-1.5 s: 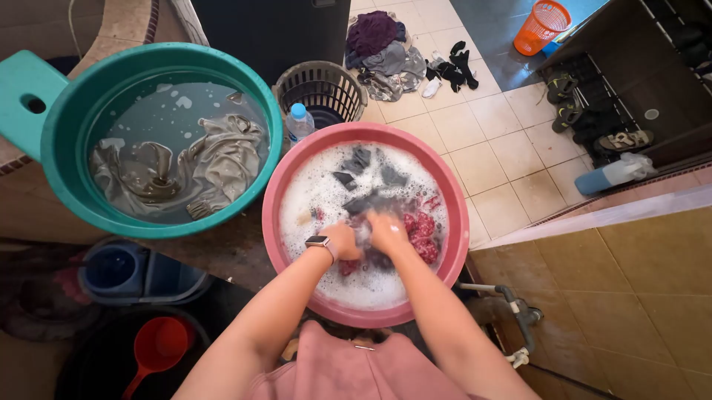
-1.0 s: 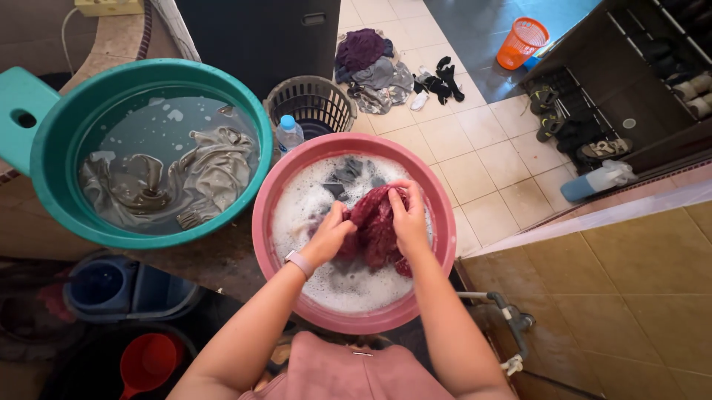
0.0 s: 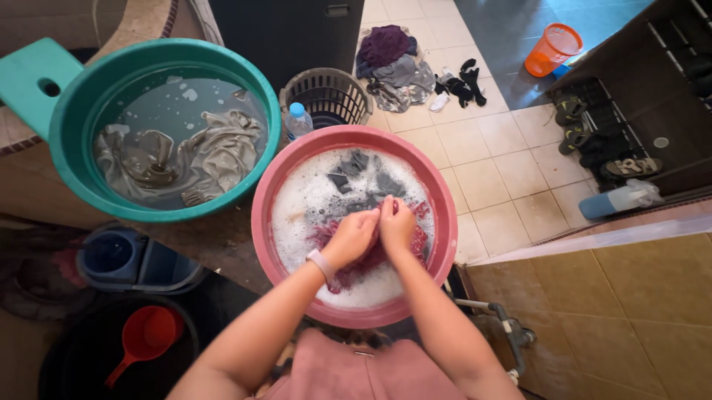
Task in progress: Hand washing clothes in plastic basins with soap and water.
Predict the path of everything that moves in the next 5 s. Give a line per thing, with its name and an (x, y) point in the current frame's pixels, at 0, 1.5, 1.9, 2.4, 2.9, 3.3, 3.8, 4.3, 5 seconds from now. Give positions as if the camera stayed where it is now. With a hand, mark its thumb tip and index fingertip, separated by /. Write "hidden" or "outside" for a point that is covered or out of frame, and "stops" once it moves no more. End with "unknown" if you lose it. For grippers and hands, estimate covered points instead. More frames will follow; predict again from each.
red patterned garment: (373, 244) (382, 242) (388, 232) (382, 232) (395, 244) (367, 229) (387, 225) (383, 235) (393, 242)
left hand: (372, 211)/(378, 214) (348, 198)/(352, 207) (366, 183)/(370, 195) (382, 204)/(380, 196) (340, 240)/(346, 223) (317, 216)/(313, 216) (370, 188)/(375, 188) (377, 204)/(382, 204) (377, 232)/(391, 202)
right hand: (389, 198)/(386, 205) (363, 218)/(367, 217) (388, 204)/(385, 214) (388, 213)/(392, 193) (364, 242)/(364, 212) (381, 224)/(380, 205) (378, 203)/(385, 219) (391, 209)/(390, 222) (396, 229)/(391, 215)

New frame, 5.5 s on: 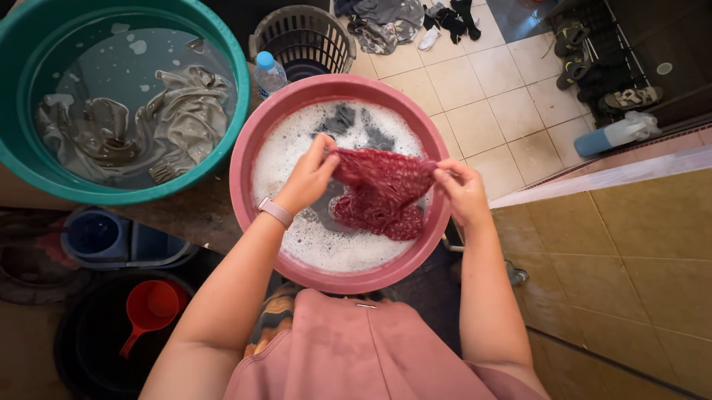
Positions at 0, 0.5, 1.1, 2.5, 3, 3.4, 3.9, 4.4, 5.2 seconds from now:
red patterned garment: (380, 191) (372, 190) (381, 192) (368, 181) (368, 200) (376, 142) (366, 174) (371, 212) (365, 199)
left hand: (339, 159)/(335, 155) (352, 155)/(353, 150) (357, 197)/(354, 189) (343, 207)/(338, 193) (330, 188)/(331, 184) (352, 109)/(354, 96) (344, 201)/(350, 189) (335, 194)/(342, 188) (356, 195)/(351, 177)
right hand: (438, 173)/(438, 168) (432, 178)/(425, 147) (407, 165)/(412, 163) (360, 194)/(374, 185) (371, 174)/(380, 180) (417, 124)/(433, 120) (365, 196)/(369, 188) (361, 190)/(365, 179) (375, 186)/(382, 185)

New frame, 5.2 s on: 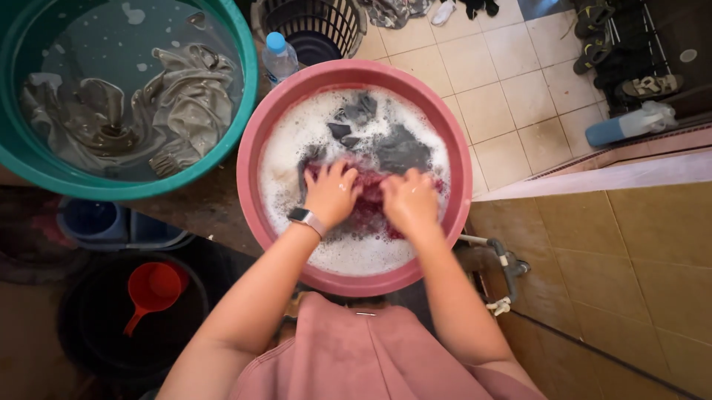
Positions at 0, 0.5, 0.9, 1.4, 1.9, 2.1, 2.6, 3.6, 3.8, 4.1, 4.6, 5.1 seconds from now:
red patterned garment: (373, 194) (401, 209) (381, 181) (391, 185) (389, 163) (388, 175) (391, 175) (369, 173) (378, 167) (367, 170) (371, 170) (371, 186)
left hand: (363, 190)/(359, 171) (348, 190)/(358, 181) (367, 185)/(344, 158) (368, 180)/(365, 179) (372, 205)/(369, 179) (368, 200)/(354, 180) (377, 160)/(363, 117) (341, 176)/(349, 164) (314, 134)/(319, 124) (315, 147)/(277, 126) (332, 196)/(327, 179) (362, 171)/(356, 151)
right hand: (384, 182)/(391, 180) (369, 194)/(380, 179) (406, 136)/(395, 135) (397, 196)/(419, 171) (386, 216)/(396, 203) (384, 216)/(396, 205) (413, 178)/(433, 146) (402, 172)/(405, 139) (463, 123)/(453, 119) (431, 142)/(434, 126) (347, 192)/(346, 172) (382, 148)/(384, 145)

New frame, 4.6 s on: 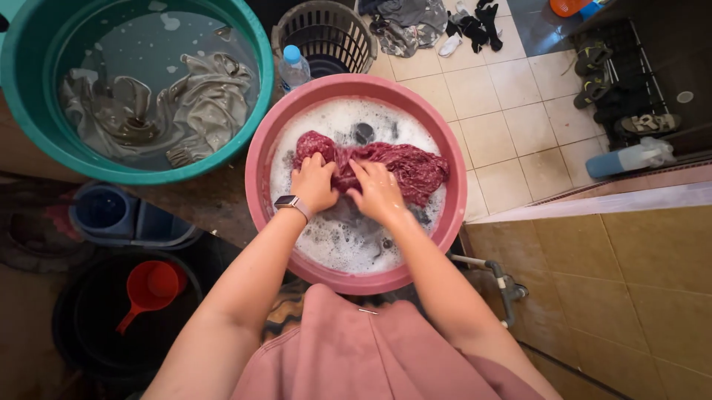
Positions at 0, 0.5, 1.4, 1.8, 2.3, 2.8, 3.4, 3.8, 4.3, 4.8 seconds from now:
red patterned garment: (376, 169) (376, 175) (374, 166) (370, 176) (375, 184) (363, 188) (372, 145) (365, 176) (371, 186) (379, 157)
left hand: (337, 192)/(334, 175) (368, 161)/(363, 142) (367, 144)/(370, 118) (311, 170)/(321, 146) (324, 200)/(328, 189) (302, 184)/(313, 172) (291, 107)/(306, 88) (338, 183)/(340, 171) (338, 199)/(335, 192) (330, 190)/(332, 108)
right hand: (352, 189)/(352, 170) (387, 139)/(389, 137) (385, 192)/(394, 181) (404, 225)/(418, 165) (359, 228)/(362, 189) (422, 215)/(427, 181) (452, 161)/(481, 152) (385, 196)/(389, 183) (377, 196)/(380, 191) (446, 151)/(451, 142)

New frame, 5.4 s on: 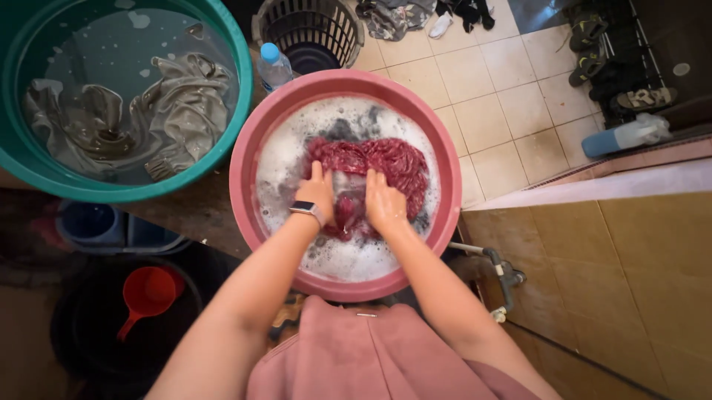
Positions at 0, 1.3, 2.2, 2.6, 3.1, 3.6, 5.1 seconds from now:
red patterned garment: (367, 178) (504, 68) (454, 67) (391, 168) (441, 117) (377, 194) (423, 197)
left hand: (333, 216)/(325, 170) (346, 113)/outside (401, 201)/(387, 120) (343, 206)/(323, 171) (309, 137)/(308, 140) (331, 118)/(333, 119) (587, 234)/(587, 240)
right hand: (375, 198)/(378, 168) (629, 94)/outside (575, 1)/outside (439, 122)/(433, 97) (533, 50)/outside (425, 167)/(421, 142) (587, 293)/(638, 275)

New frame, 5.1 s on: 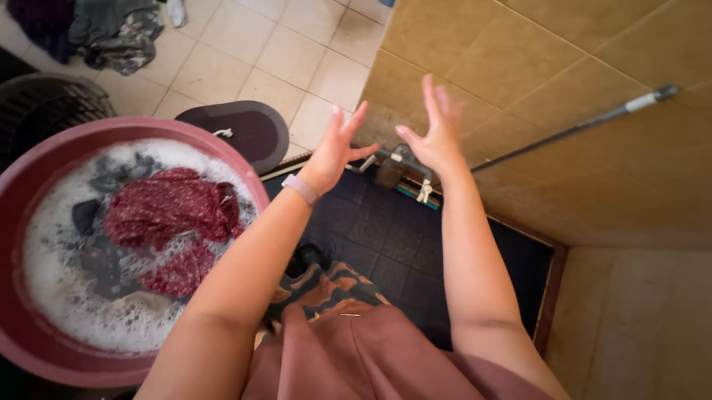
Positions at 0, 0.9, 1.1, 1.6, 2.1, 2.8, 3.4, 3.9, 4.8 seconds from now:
red patterned garment: (172, 222) (167, 251) (89, 290) (85, 246) (89, 290) (51, 208) outside (62, 241) outside
left hand: (336, 110)/(364, 104) (209, 238)/(165, 200) (161, 223)/(81, 186) (206, 241)/(181, 224) (178, 238)/(68, 204) (117, 220)/(87, 196) outside (99, 305)/(77, 286) (79, 227)/(23, 233)
right hand: (406, 142)/(426, 90) (208, 215)/(186, 206) (85, 209)/(55, 197) outside (76, 206)/(68, 197) outside (137, 268)/(116, 202) (112, 156)/(106, 148) (180, 273)/(171, 222)

